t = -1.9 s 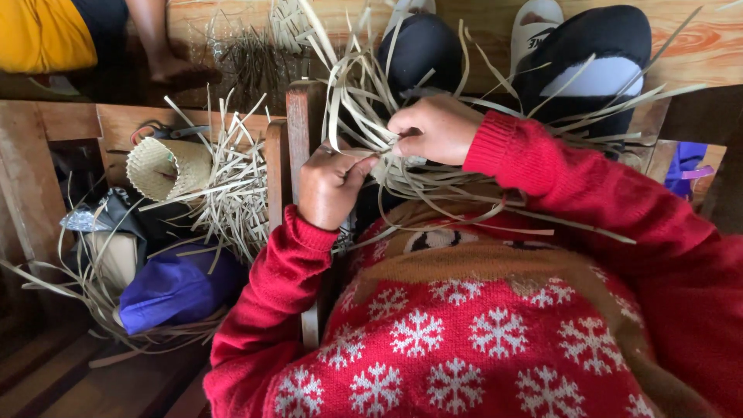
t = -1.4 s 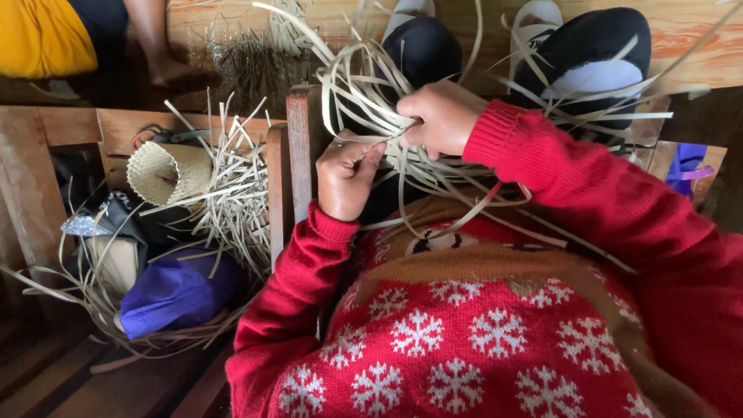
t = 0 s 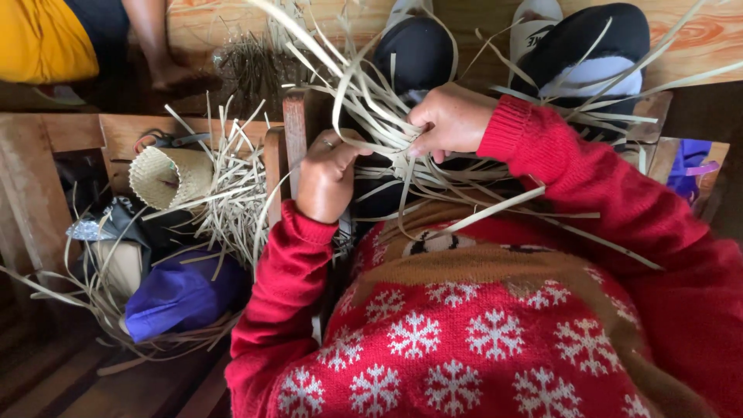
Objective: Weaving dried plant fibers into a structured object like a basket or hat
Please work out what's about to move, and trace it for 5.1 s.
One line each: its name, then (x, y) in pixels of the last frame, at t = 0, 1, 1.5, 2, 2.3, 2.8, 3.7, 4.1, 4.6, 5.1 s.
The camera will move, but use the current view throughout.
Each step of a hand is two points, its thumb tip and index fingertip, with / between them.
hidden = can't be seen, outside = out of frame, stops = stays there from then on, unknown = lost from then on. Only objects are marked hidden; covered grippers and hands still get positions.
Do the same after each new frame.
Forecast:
partly woven bundle of dried fiber strips: (397, 151) (394, 121) (394, 120) (396, 121) (391, 116) (390, 107) (399, 129) (404, 135) (409, 132) (391, 132)
left hand: (357, 148)/(371, 149) (380, 130)/(374, 133) (380, 135)/(373, 133) (374, 132)/(371, 131) (374, 119)/(369, 119) (366, 121)/(358, 128) (402, 145)/(402, 135) (396, 140)/(402, 139) (402, 137)/(397, 133) (401, 147)/(398, 145)
right hand: (413, 156)/(439, 150) (419, 127)/(414, 120) (424, 131)/(416, 95) (432, 140)/(419, 115) (389, 154)/(400, 88) (552, 35)/outside (402, 156)/(400, 158) (402, 172)/(402, 172) (415, 167)/(419, 156) (388, 169)/(387, 165)

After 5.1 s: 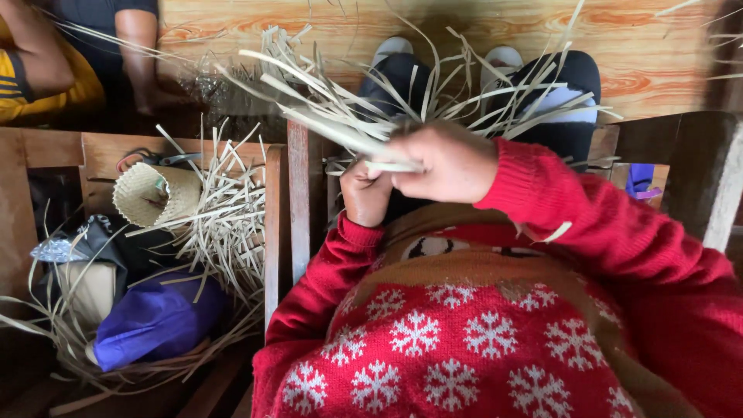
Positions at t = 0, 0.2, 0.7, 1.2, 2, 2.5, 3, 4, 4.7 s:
partly woven bundle of dried fiber strips: (392, 146) (392, 144) (407, 148) (409, 149) (403, 146) (399, 144) (411, 152) (414, 153) (411, 158)
right hand: (393, 176)/(392, 172) (395, 155)/(394, 147) (406, 185)/(426, 181) (421, 167)/(445, 164) (410, 161)/(409, 165) (407, 143)/(400, 125) (411, 185)/(416, 175) (440, 159)/(439, 151) (423, 188)/(443, 182)

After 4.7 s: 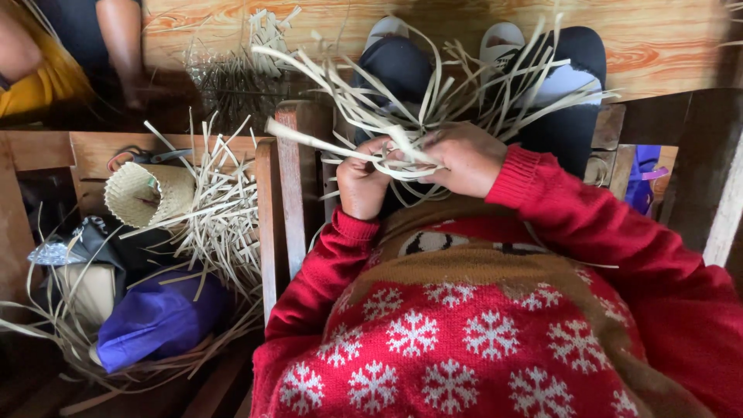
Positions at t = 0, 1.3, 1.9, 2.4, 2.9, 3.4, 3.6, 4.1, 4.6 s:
partly woven bundle of dried fiber strips: (406, 149) (403, 143) (402, 147) (400, 144) (397, 141) (396, 150) (403, 150) (395, 145) (392, 141)
right hand: (421, 179)/(441, 172) (406, 132)/(420, 128) (420, 169)/(428, 166) (399, 146)/(422, 144) (405, 155)/(431, 149) (407, 169)/(434, 165) (425, 164)/(438, 167) (400, 157)/(416, 158) (393, 154)/(417, 148)

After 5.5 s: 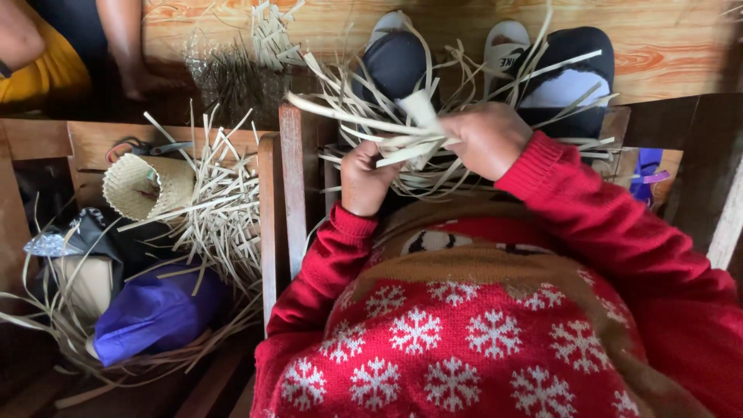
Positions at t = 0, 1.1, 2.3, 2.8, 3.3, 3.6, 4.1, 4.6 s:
partly woven bundle of dried fiber strips: (413, 146) (407, 138) (412, 153) (410, 142) (412, 165) (417, 140) (416, 117) (415, 111)
left hand: (409, 156)/(402, 139) (413, 154)/(408, 146) (407, 155)/(405, 150) (411, 155)/(408, 147) (419, 165)/(414, 162) (400, 142)/(403, 134) (394, 126)/(390, 110) (391, 129)/(386, 120)
right hand: (447, 154)/(455, 151) (414, 146)/(422, 119) (417, 171)/(449, 165) (421, 149)/(427, 144) (433, 178)/(439, 171) (504, 155)/(570, 78) (483, 168)/(510, 125) (416, 173)/(410, 145)

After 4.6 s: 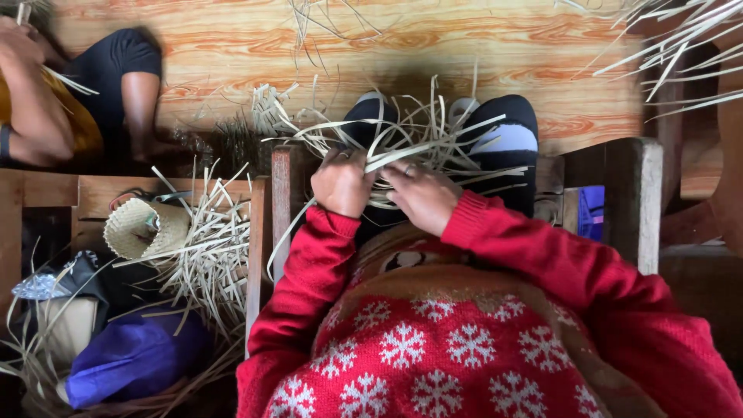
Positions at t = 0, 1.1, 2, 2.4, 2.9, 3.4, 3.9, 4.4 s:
partly woven bundle of dried fiber strips: (385, 151) (367, 174) (389, 166) (386, 165) (392, 158) (385, 150) stops
left hand: (368, 169)/(364, 161) (330, 194)/(332, 193) (394, 173)/(365, 152) (381, 149)/(368, 138) (396, 165)/(392, 155) (374, 145)/(372, 148) (382, 151)/(375, 151) (384, 157)/(382, 158)
right hand: (387, 197)/(381, 175) (371, 213)/(394, 196) (398, 201)/(405, 188) (390, 199)/(401, 166) (432, 134)/(431, 125) (406, 196)/(411, 147) (403, 167)/(403, 154) (411, 131)/(411, 125)

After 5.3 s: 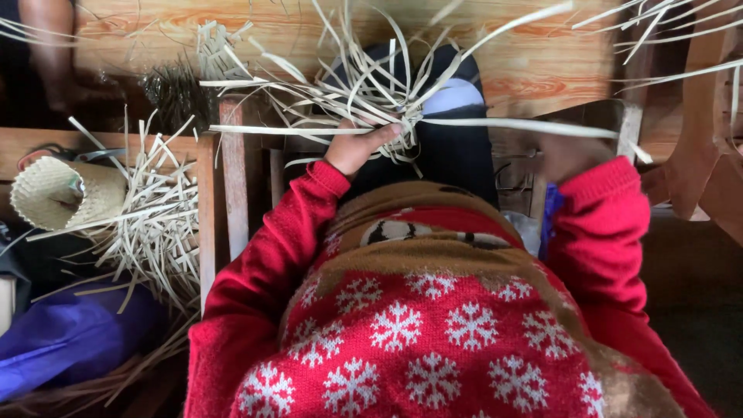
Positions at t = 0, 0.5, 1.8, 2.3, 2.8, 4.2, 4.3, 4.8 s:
partly woven bundle of dried fiber strips: (397, 123) (407, 129) (408, 123) (411, 128) (412, 128) (397, 125) (396, 124) (404, 125)
left hand: (400, 128)/(397, 117) (415, 131)/(411, 119) (421, 129)/(420, 119) (414, 128)/(410, 120) (416, 125)/(410, 118) (414, 139)/(391, 102) (413, 137)/(391, 101) (415, 133)/(406, 122)
right hand: (511, 154)/(505, 131) (415, 136)/(420, 137) (423, 110)/(417, 110) (437, 129)/(437, 129) (424, 136)/(427, 140) (402, 123)/(395, 116) (405, 127)/(397, 118) (411, 109)/(412, 106)

